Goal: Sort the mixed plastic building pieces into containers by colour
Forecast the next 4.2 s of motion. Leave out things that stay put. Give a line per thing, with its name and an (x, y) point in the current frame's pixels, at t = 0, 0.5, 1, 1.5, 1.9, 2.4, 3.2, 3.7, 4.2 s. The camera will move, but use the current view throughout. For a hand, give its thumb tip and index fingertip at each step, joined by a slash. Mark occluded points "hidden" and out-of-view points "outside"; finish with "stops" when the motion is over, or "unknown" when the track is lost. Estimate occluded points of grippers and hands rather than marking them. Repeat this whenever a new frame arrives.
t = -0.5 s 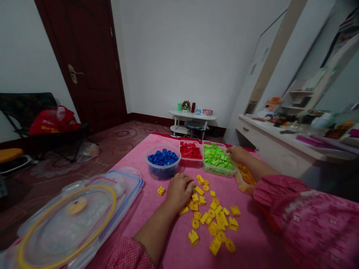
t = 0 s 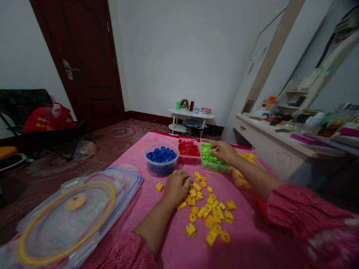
small green building piece: hidden hidden (191, 190) (205, 180) (214, 165) hidden hidden hidden hidden
small orange building piece: hidden hidden hidden hidden (177, 195) (176, 195) (263, 191) hidden hidden
left hand: (190, 178)/(192, 181) (192, 180)/(193, 185) (191, 194)/(191, 188) (205, 177)/(199, 188) (185, 172)/(183, 177) (169, 180)/(172, 179) (192, 192)/(191, 187) (191, 211)/(193, 195) (194, 199)/(194, 189)
right hand: (210, 151)/(211, 149) (209, 185)/(207, 180) (210, 189)/(208, 186) (203, 183)/(197, 175) (214, 166)/(214, 164) (179, 198)/(172, 196) (265, 189)/(261, 186) (209, 201)/(202, 193) (208, 200)/(203, 193)

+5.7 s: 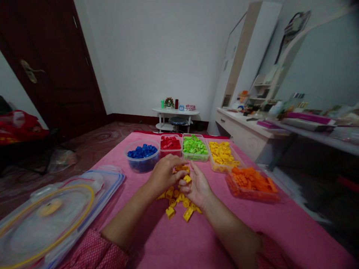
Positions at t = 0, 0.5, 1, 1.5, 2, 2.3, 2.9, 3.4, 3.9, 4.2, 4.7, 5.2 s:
handful of yellow building pieces: (185, 175) (220, 150) hidden hidden hidden hidden hidden hidden hidden hidden hidden hidden
handful of yellow building pieces: hidden hidden hidden (182, 177) (180, 171) (185, 173) (219, 149) hidden hidden hidden hidden hidden
left hand: (186, 171)/(189, 163) (175, 165)/(178, 161) (177, 181)/(180, 176) (173, 178)/(177, 175) (174, 169)/(178, 170) (179, 171)/(180, 169) (168, 169)/(169, 169) (169, 175)/(170, 171) (169, 171)/(172, 172) (170, 175)/(173, 172) (170, 174)/(177, 170) (167, 185)/(171, 180)
right hand: (188, 161)/(183, 167) (224, 142)/(221, 141) unknown

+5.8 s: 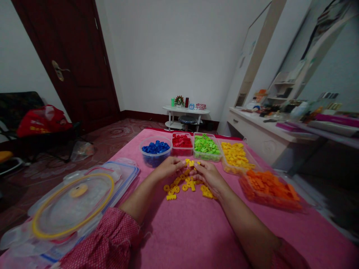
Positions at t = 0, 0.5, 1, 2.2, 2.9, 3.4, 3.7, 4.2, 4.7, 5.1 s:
handful of yellow building pieces: (191, 164) (214, 155) (233, 152) hidden hidden hidden hidden hidden hidden hidden
handful of yellow building pieces: hidden hidden hidden (193, 165) (196, 162) (231, 144) (235, 146) hidden hidden hidden
handful of yellow building pieces: hidden hidden hidden hidden hidden hidden hidden (192, 180) (193, 177) (195, 169)
left hand: (189, 162)/(184, 172) (192, 164)/(188, 176) (186, 171)/(188, 167) (194, 166)/(191, 164) (195, 161)/(191, 162) (188, 158)/(188, 161) (184, 166)/(185, 166) (176, 187)/(175, 183) (186, 171)/(186, 171) (198, 169)/(196, 160)
right hand: (193, 163)/(192, 165) (210, 152)/(211, 151) (227, 143)/(222, 143) (199, 161)/(195, 162) (192, 164)/(190, 162) (230, 139)/(233, 140) (227, 145)/(227, 140) (205, 172)/(201, 170) (199, 180)/(195, 174) (192, 174)/(190, 165)

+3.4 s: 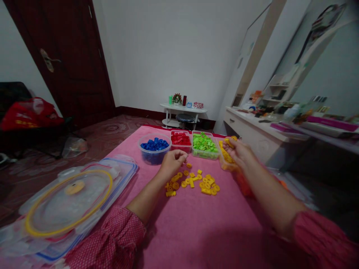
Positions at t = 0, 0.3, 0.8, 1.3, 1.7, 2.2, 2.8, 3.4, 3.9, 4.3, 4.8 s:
handful of yellow building pieces: hidden hidden (191, 177) (192, 174) (195, 166) (239, 151) hidden hidden hidden hidden hidden
left hand: (188, 156)/(188, 158) (183, 163)/(184, 163) (175, 184)/(175, 179) (185, 168)/(185, 169) (198, 166)/(195, 158) (202, 176)/(203, 174) (194, 187)/(196, 181) (187, 191)/(188, 183) (188, 180)/(189, 179) (202, 184)/(206, 176) (188, 164)/(190, 163)
right hand: (229, 138)/(231, 138) (226, 144)/(226, 139) (204, 169)/(200, 167) (198, 177)/(194, 171) (193, 171)/(190, 162) (230, 152)/(237, 142) (203, 181)/(200, 177) (207, 196)/(205, 191) (215, 178)/(210, 174) (221, 162)/(218, 155) (205, 171)/(200, 165)

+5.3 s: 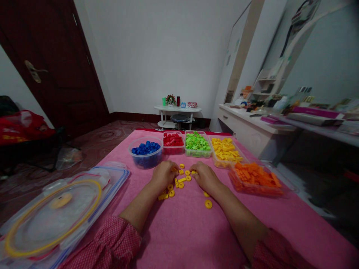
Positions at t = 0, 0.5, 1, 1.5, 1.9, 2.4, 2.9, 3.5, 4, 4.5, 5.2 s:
handful of yellow building pieces: (186, 173) (189, 165) (207, 160) hidden hidden hidden hidden hidden hidden hidden hidden
handful of yellow building pieces: hidden hidden hidden hidden hidden (187, 180) (192, 172) (194, 168) (190, 167) (197, 162) (193, 168)
left hand: (178, 172)/(180, 169) (191, 166)/(192, 161) (186, 162)/(189, 157) (191, 186)/(192, 168) (169, 183)/(175, 167) (171, 188)/(177, 181) (180, 171)/(180, 173) (181, 179)/(182, 163) (184, 167)/(182, 170) (170, 160)/(169, 166) (168, 177)/(173, 177)
right hand: (194, 174)/(189, 171) (193, 159)/(187, 163) (205, 152)/(203, 153) (223, 134)/(221, 133) (216, 210)/(205, 177) (194, 186)/(188, 175) (186, 173)/(186, 173) (190, 165)/(191, 168) (185, 169)/(185, 167) (190, 165)/(191, 164) (187, 171)/(187, 169)

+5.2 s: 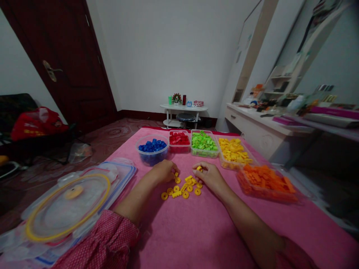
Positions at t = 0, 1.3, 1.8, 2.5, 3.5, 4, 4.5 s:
handful of yellow building pieces: (182, 189) (182, 189) (187, 182) (190, 175) (193, 167) (214, 162) (226, 148)
left hand: (173, 176)/(178, 175) (182, 173)/(184, 169) (178, 195)/(180, 184) (184, 188)/(181, 182) (193, 166)/(193, 161) (189, 167)/(190, 160) (166, 202)/(169, 197)

